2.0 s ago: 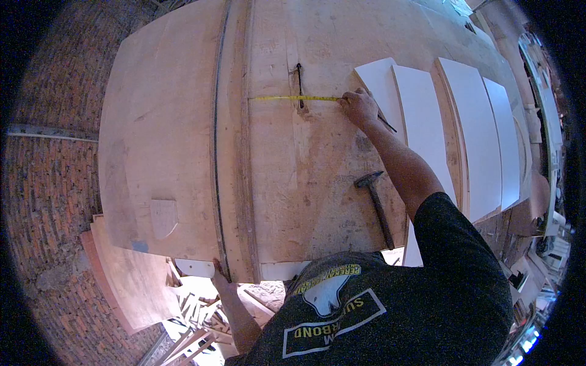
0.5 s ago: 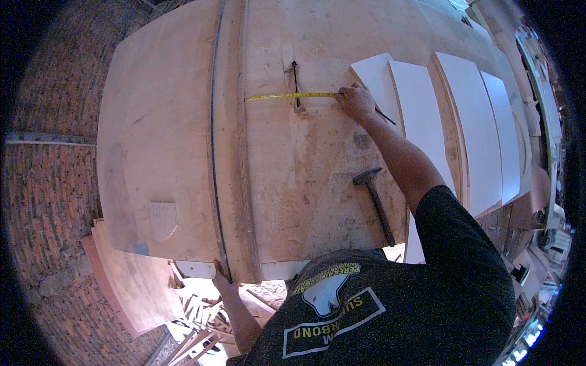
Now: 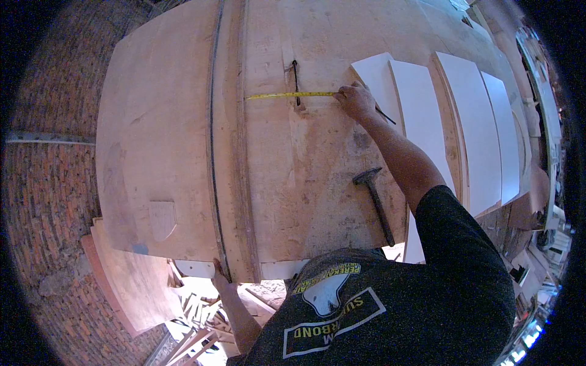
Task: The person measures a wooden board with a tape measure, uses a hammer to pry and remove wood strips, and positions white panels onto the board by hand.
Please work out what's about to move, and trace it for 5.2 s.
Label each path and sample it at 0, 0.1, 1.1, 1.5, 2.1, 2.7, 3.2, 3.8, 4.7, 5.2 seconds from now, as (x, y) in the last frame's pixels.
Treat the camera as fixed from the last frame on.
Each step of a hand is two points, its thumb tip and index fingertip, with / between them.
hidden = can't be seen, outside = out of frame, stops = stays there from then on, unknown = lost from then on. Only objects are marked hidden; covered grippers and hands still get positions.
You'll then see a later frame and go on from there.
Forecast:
yellow tape measure: (342, 95) (342, 95) (342, 94) (342, 93) (342, 94) (341, 94) (342, 94) (385, 100) (433, 133) (433, 133)
hammer: (376, 201) (376, 201) (376, 201) (376, 201) (376, 201) (376, 201) (376, 201) (376, 201) (379, 202) (257, 249)
long wooden guide fence: (227, 137) (228, 138) (229, 138) (230, 142) (231, 140) (230, 140) (229, 140) (234, 150) stops
left hand: (215, 261)/(219, 259) (215, 261)/(219, 259) (215, 261)/(219, 258) (215, 261)/(219, 258) (215, 260)/(219, 259) (216, 261)/(218, 258) (215, 261)/(217, 258) (204, 273)/(208, 268) (259, 245)/(211, 247) (251, 240)/(209, 244)
right hand: (336, 95)/(342, 95) (336, 95)/(342, 94) (336, 94)/(342, 94) (336, 95)/(342, 94) (337, 95)/(342, 93) (337, 95)/(342, 93) (336, 95)/(342, 93) (379, 98)/(380, 95) (381, 198)/(387, 191) (275, 245)/(259, 231)

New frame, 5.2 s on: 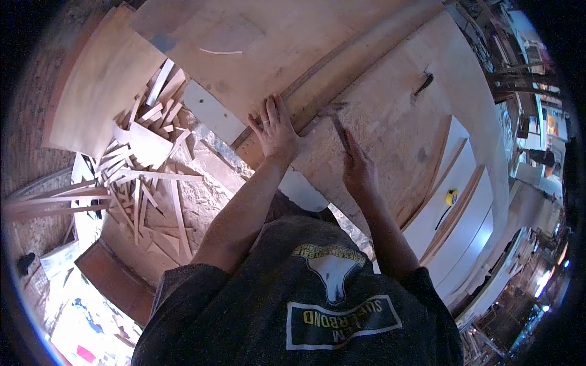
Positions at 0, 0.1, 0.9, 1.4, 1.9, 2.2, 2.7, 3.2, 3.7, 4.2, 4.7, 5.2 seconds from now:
hammer: (343, 139) (333, 125) (327, 125) (468, 81) (437, 22) (445, 18) (429, 22) outside stops
black power plug with cord: hidden hidden hidden hidden hidden hidden hidden hidden hidden hidden (379, 281) (394, 290)
left hand: (312, 130)/(274, 95) (310, 132)/(274, 94) (312, 135)/(280, 94) (385, 82)/(363, 43) (378, 74)/(357, 40) unknown
right hand: (345, 153)/(351, 130) (337, 145)/(340, 121) (339, 149)/(339, 127) (462, 98)/(467, 91) (435, 33)/(443, 25) (440, 31)/(451, 25) (419, 26)/(424, 18) (405, 83)/(406, 77) (320, 301)/(317, 302) (355, 270)/(353, 269) (369, 267)/(369, 267) (381, 272)/(378, 269)

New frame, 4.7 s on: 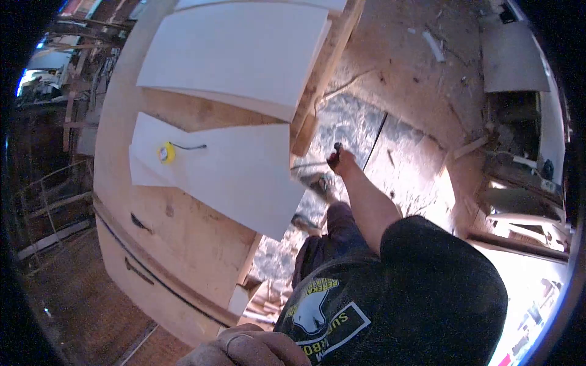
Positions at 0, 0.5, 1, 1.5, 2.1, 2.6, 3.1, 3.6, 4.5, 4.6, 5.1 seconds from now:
yellow tape measure: (167, 153) (167, 153) (167, 153) (167, 153) (167, 153) (171, 149) (223, 62) (271, 42) stops
black power plug with cord: (338, 148) (316, 157) (313, 151) stops
long white panel: (220, 167) (220, 167) (220, 167) (220, 167) (220, 167) (220, 167) (220, 167) (213, 156) (235, 244) (237, 249) (240, 267)
right hand: (337, 144)/(335, 149) (316, 160)/(317, 161) (314, 152)/(313, 152) (309, 152)/(310, 155) (227, 153)/(230, 143) (190, 129)/(198, 125) (202, 46)/(202, 51) (288, 182)/(295, 172) (308, 296)/(304, 301) (305, 305)/(305, 309) (241, 289)/(240, 272)

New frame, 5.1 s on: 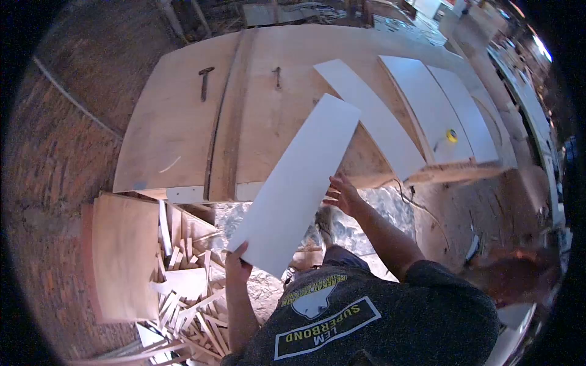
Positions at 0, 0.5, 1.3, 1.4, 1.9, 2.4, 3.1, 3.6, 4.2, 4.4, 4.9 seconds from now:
long white panel: (298, 181) (264, 176) (259, 163) (259, 160) (256, 148) (254, 151) (259, 146) (260, 139) (259, 132) (260, 128) (259, 124)
left hand: (245, 245)/(243, 234) (243, 266)/(239, 261) (240, 236)/(246, 233) (240, 232)/(247, 229) (241, 218)/(246, 215) (239, 213)/(246, 219) (271, 227)/(259, 197) (270, 219)/(259, 189) (270, 207)/(261, 175) (269, 203)/(260, 172) (267, 195)/(259, 166)
right hand: (332, 178)/(332, 175) (282, 161)/(282, 151) (277, 147)/(281, 127) (277, 146)/(281, 126) (279, 132)/(283, 118) (277, 148)/(283, 132) (280, 183)/(283, 161) (278, 177)/(283, 155) (280, 166)/(281, 146) (279, 160)/(281, 139) (280, 151)/(282, 134)

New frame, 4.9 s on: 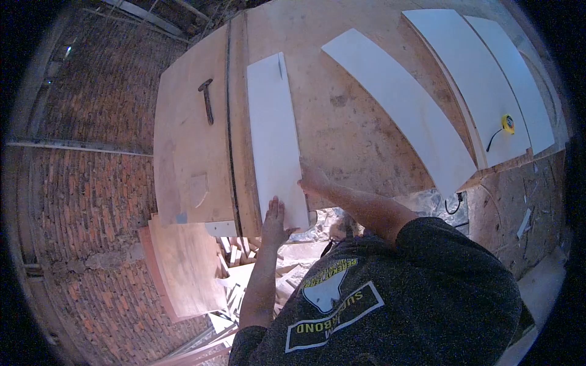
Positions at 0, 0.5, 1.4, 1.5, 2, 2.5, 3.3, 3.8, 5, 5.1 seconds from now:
long white panel: (276, 140) (274, 128) (267, 121) (267, 121) (268, 114) (268, 103) (265, 91) (266, 86) stops
left hand: (296, 229)/(281, 202) (294, 216)/(278, 188) (290, 202)/(274, 176) (288, 203)/(274, 177) (282, 201)/(271, 173) (279, 187)/(269, 161) (276, 167)/(268, 142) (277, 161)/(268, 136) (275, 157)/(266, 132) (275, 158)/(266, 132)
right hand: (302, 179)/(300, 157) (299, 167)/(297, 144) (302, 202)/(299, 181) (304, 201)/(299, 181) (307, 191)/(300, 178) (305, 179)/(299, 163) (303, 160)/(295, 142) (300, 149)/(295, 135) (295, 134)/(298, 127) (303, 145)/(307, 136)

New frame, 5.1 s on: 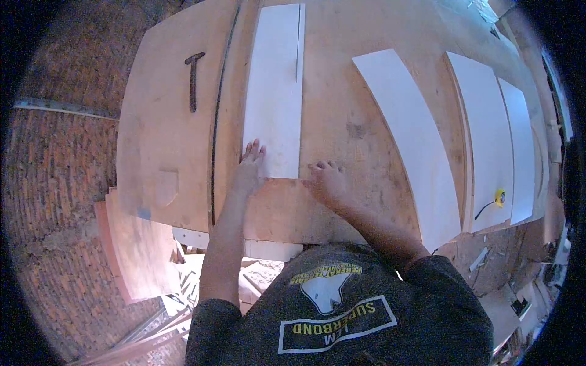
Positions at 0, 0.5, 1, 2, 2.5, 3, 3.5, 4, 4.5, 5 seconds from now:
long white panel: (274, 86) (276, 81) (278, 70) (279, 56) (279, 51) (279, 44) (281, 38) (280, 35) (281, 31) (280, 13)
left hand: (267, 178)/(262, 145) (270, 174)/(263, 141) (266, 160)/(263, 129) (270, 139)/(265, 108) (269, 128)/(263, 96) (271, 119)/(263, 87) (270, 111)/(263, 81) (268, 102)/(263, 73) (271, 97)/(264, 69) (271, 73)/(267, 48)
right hand: (307, 177)/(313, 167) (300, 174)/(304, 169) (300, 162)/(304, 156) (365, 190)/(366, 177) (366, 190)/(367, 176) (365, 188)/(366, 177) (365, 188)/(367, 177) (366, 189)/(367, 177) (366, 191)/(367, 179) (371, 197)/(366, 182)

